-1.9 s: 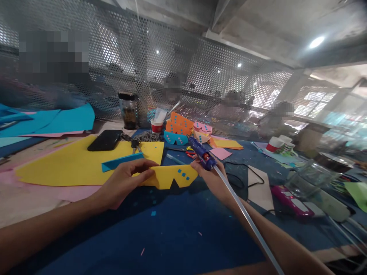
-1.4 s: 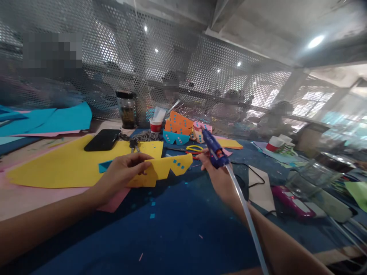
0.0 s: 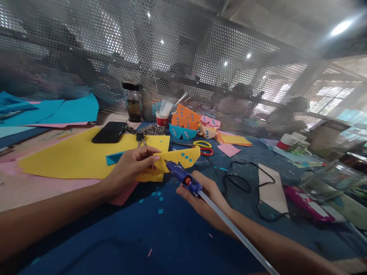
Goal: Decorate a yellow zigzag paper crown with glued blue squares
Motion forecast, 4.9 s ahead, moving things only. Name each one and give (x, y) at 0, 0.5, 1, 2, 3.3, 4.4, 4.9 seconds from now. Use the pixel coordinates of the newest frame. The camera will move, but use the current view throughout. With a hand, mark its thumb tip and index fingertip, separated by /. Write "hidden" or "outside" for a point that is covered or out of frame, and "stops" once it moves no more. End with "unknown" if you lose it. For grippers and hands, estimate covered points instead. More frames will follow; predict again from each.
right hand: (178, 190)/(184, 191) (176, 190)/(185, 192) (178, 189)/(191, 192) stops

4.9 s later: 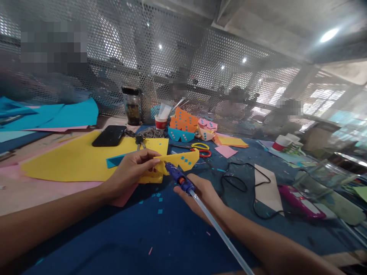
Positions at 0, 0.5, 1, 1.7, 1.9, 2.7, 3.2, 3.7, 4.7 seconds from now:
blue hot glue gun: (180, 179) (180, 179) (180, 179) (184, 177) (189, 174) (198, 180) (186, 187) (186, 190) (183, 193)
right hand: (176, 189)/(190, 193) (176, 189)/(189, 193) (176, 190)/(190, 193) (178, 187)/(190, 192) (180, 186)/(189, 189) (183, 194)/(187, 188) (181, 204)/(182, 202) (185, 207)/(189, 208) (182, 210)/(190, 207)

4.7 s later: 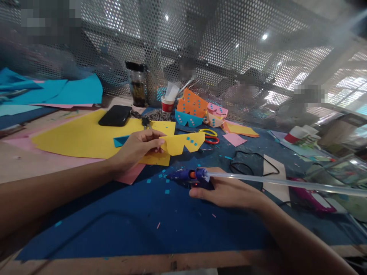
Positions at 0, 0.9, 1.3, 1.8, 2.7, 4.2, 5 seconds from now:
blue hot glue gun: (190, 176) (198, 165) (197, 164) (191, 164) stops
small blue paper square: (165, 176) (166, 158) (171, 146) stops
right hand: (188, 192)/(196, 190) (190, 180)/(194, 179) (189, 175)/(195, 176) (187, 174)/(191, 171) stops

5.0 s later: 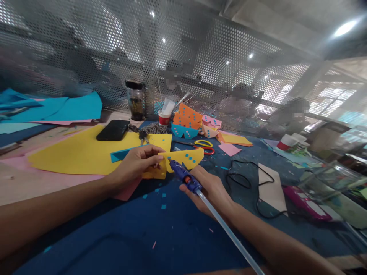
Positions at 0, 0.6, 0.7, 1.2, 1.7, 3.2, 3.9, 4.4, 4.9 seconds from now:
blue hot glue gun: (186, 176) (193, 174) (192, 175) (188, 177) stops
right hand: (183, 187)/(187, 182) (185, 185)/(187, 182) (184, 186)/(187, 185) (184, 186)/(194, 188) stops

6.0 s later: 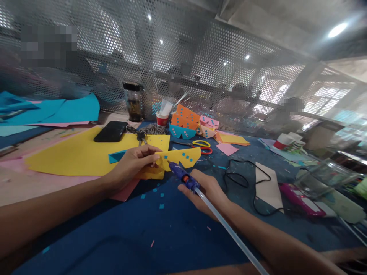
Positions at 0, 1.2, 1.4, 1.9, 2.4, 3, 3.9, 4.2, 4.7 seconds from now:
blue hot glue gun: (184, 176) (183, 176) (184, 176) (184, 176) (184, 176) (185, 176) (190, 185) (190, 194) (183, 189)
right hand: (181, 186)/(191, 189) (181, 186)/(193, 189) (181, 185)/(193, 188) (181, 186)/(193, 189) (181, 185)/(193, 188) (181, 185)/(193, 188) (188, 204)/(188, 199) (191, 213)/(190, 208) (179, 206)/(186, 201)

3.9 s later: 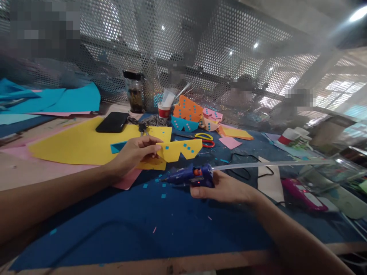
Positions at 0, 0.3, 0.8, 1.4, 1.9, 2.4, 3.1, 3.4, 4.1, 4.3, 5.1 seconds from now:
blue hot glue gun: (192, 176) (192, 185) (184, 180) (170, 186) (173, 183) (193, 166) (188, 169) stops
small blue paper square: (146, 186) (146, 186) (146, 186) (146, 186) (145, 183) (171, 148) (170, 152) stops
right hand: (189, 194)/(189, 190) (193, 203)/(191, 198) (181, 196)/(187, 192) (167, 202)/(179, 194) (168, 201)/(179, 192) (187, 175)/(193, 176) (184, 178)/(192, 176) stops

